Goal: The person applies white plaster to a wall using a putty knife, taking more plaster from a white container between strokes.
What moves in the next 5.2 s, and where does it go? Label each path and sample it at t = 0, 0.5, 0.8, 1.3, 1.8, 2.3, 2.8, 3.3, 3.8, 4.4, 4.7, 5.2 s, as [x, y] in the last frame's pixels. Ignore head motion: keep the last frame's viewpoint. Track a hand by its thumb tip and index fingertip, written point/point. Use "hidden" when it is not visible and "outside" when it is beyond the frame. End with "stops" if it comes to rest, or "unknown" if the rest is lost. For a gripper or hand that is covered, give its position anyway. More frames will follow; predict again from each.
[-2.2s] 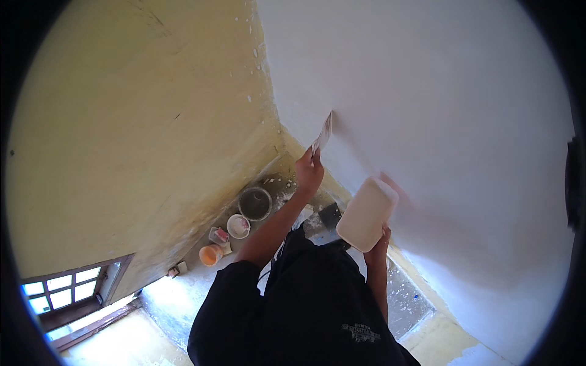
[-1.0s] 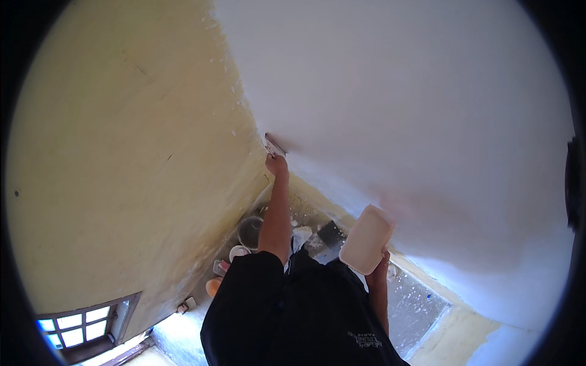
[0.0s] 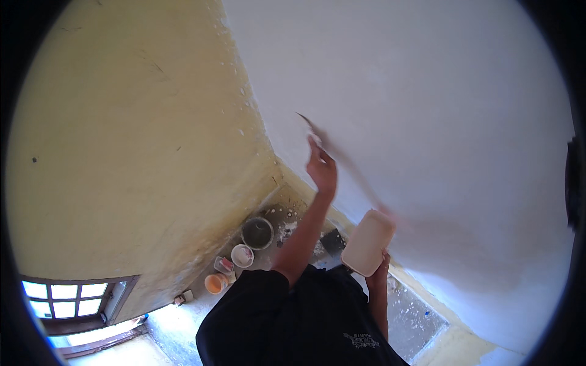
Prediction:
plaster-covered red putty knife: [313, 132] [272, 157] [302, 144] [311, 161] [347, 181] [297, 133] [350, 190] [337, 221] [328, 226] [321, 216] [313, 170] [313, 189]
white rectangular plastic container of plaster: [368, 242] [360, 238] [370, 245] [371, 241] [368, 243] [369, 243] [361, 236] [341, 236] [339, 233] [345, 238] [356, 252] [362, 259]
left hand: [317, 154]/[311, 142] [274, 161]/[277, 161] [301, 155]/[303, 158] [312, 179]/[311, 174] [336, 201]/[336, 185] [299, 146]/[301, 147] [340, 209]/[341, 199] [334, 236]/[331, 231] [321, 228]/[323, 224] [309, 220]/[315, 212] [318, 186]/[315, 178] [310, 195]/[311, 195]
right hand: [384, 249]/[373, 241] [380, 247]/[368, 240] [385, 252]/[374, 245] [389, 248]/[377, 241] [385, 250]/[374, 243] [384, 250]/[373, 242] [380, 242]/[369, 236] [356, 242]/[351, 234] [355, 237]/[346, 231] [363, 246]/[352, 239] [370, 261]/[360, 253] [375, 266]/[365, 258]

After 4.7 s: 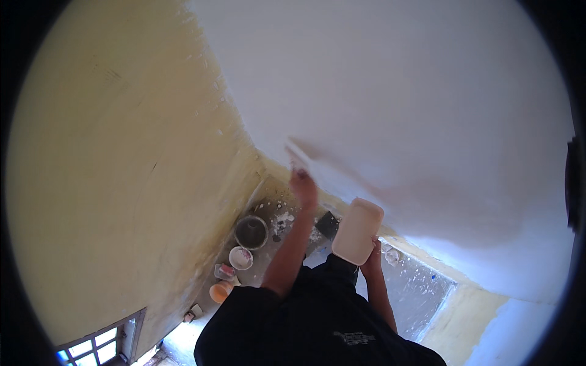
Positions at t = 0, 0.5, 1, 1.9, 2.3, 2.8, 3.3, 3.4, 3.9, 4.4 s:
plaster-covered red putty knife: [299, 157] [301, 178] [300, 148] [365, 195] [299, 172] [321, 148] [340, 179] [322, 176] [372, 200] [318, 167]
white rectangular plastic container of plaster: [358, 231] [366, 238] [376, 247] [398, 270] [397, 270] [396, 272] [402, 272] [402, 275] [405, 278] [398, 274]
left hand: [306, 173]/[301, 166] [299, 184]/[300, 184] [298, 153]/[298, 142] [362, 211]/[365, 195] [294, 178]/[295, 176] [325, 160]/[326, 154] [339, 194]/[338, 187] [328, 190]/[326, 184] [361, 212]/[357, 200] [320, 172]/[321, 168]
right hand: [374, 238]/[362, 232] [381, 242]/[368, 236] [392, 251]/[381, 245] [412, 274]/[402, 267] [412, 275]/[402, 266] [412, 277]/[401, 269] [418, 276]/[407, 268] [418, 279]/[408, 271] [414, 285]/[408, 277] [413, 279]/[404, 271]

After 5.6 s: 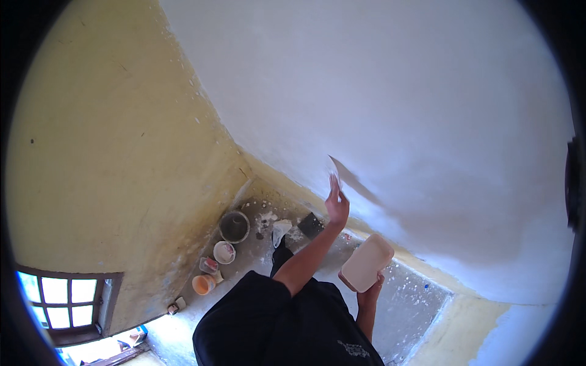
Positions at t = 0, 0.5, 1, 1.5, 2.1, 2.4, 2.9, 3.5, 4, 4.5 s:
plaster-covered red putty knife: [334, 173] [291, 158] [329, 168] [318, 220] [293, 210] [275, 197] [242, 185] [220, 167] [240, 176] [260, 184]
white rectangular plastic container of plaster: [367, 263] [364, 257] [356, 247] [330, 232] [310, 226] [285, 213] [250, 196] [232, 190] [241, 191] [267, 198]
left hand: [334, 188]/[331, 173] [291, 164]/[293, 168] [321, 179]/[324, 173] [313, 229]/[309, 228] [292, 220]/[289, 218] [279, 209]/[273, 210] [240, 191]/[237, 193] [220, 176]/[218, 177] [237, 178]/[236, 178] [253, 191]/[250, 191]
right hand: [381, 271]/[372, 262] [378, 264]/[370, 256] [372, 254]/[363, 247] [344, 239]/[336, 233] [320, 228]/[320, 222] [298, 216]/[298, 210] [262, 197]/[263, 192] [243, 190]/[247, 185] [253, 188]/[260, 185] [283, 203]/[281, 195]

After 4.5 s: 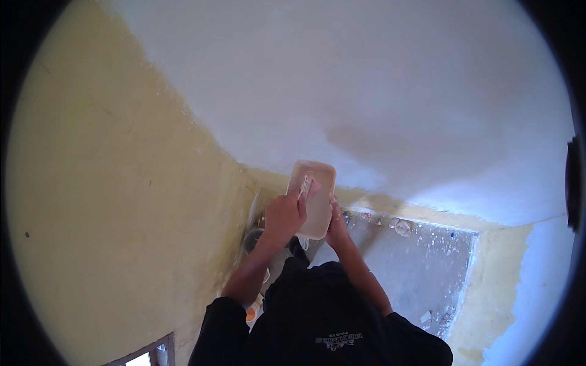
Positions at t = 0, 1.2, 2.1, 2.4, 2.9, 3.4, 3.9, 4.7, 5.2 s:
plaster-covered red putty knife: [306, 188] [360, 162] outside hidden outside [365, 5] outside outside hidden
white rectangular plastic container of plaster: [311, 199] [381, 209] [371, 208] [364, 225] [373, 231] [378, 235] [363, 224] [357, 215] [355, 230]
left hand: [303, 196]/[297, 198] [346, 177]/[348, 166] [376, 26]/outside unknown
right hand: [331, 199]/[321, 193] [401, 207]/[390, 204] [377, 223]/[367, 223] [374, 232]/[365, 233] [374, 229]/[365, 229] [373, 227]/[365, 227] [369, 221]/[360, 220] [366, 217]/[358, 216] [364, 225]/[355, 224]

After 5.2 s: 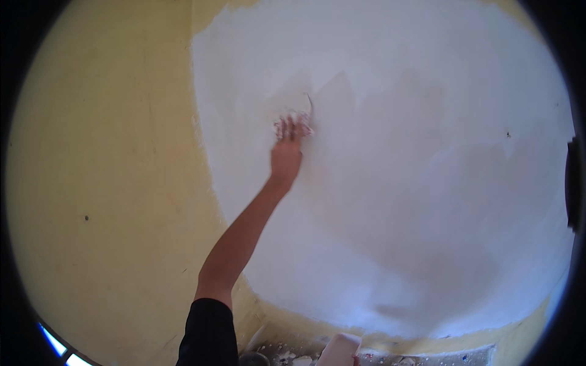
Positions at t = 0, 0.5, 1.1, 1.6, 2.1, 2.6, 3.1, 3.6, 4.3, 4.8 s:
plaster-covered red putty knife: [295, 115] [280, 109] [329, 217] [338, 336] [338, 347] [323, 328] [276, 197] [313, 172] [323, 127] [302, 138]
white rectangular plastic container of plaster: [340, 353] [336, 358] [349, 351] [344, 350] [336, 352] [339, 336] [341, 334] [357, 344] [354, 346] [360, 350]
left hand: [293, 150]/[299, 124] [273, 138]/[280, 114] [316, 241]/[328, 222] [340, 346]/[335, 343] [335, 350]/[330, 347] [310, 328]/[316, 323] [269, 209]/[272, 208] [306, 196]/[314, 175] [320, 160]/[319, 137] [294, 170]/[298, 145]
right hand: [349, 349]/[342, 349] [346, 355]/[339, 354] [366, 353]/[356, 348] [358, 351]/[354, 347] [351, 352]/[348, 349] [356, 337]/[348, 333] [359, 334]/[349, 330] [372, 346]/[366, 340] [371, 346]/[363, 342] [376, 350]/[369, 346]

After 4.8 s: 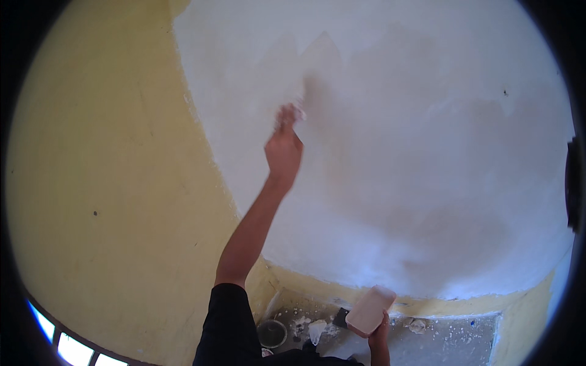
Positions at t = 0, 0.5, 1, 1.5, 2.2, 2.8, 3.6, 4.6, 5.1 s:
plaster-covered red putty knife: [293, 101] [313, 156] [293, 90] [295, 95] [240, 105] [322, 122] [274, 153] [286, 144] [277, 174]
white rectangular plastic container of plaster: [370, 311] [372, 310] [374, 317] [379, 319] [375, 316] [372, 319] stops
left hand: [288, 133]/[290, 108] [301, 176]/[306, 157] [299, 117]/[293, 99] [286, 127]/[290, 100] [244, 125]/[240, 110] [313, 148]/[319, 125] [268, 176]/[267, 159] [293, 175]/[291, 155] [282, 197]/[275, 181]
right hand: [385, 311]/[378, 306] [387, 311]/[381, 306] [392, 318]/[384, 312] [393, 320]/[387, 312] [389, 317]/[382, 311] [387, 320]/[379, 314] stops

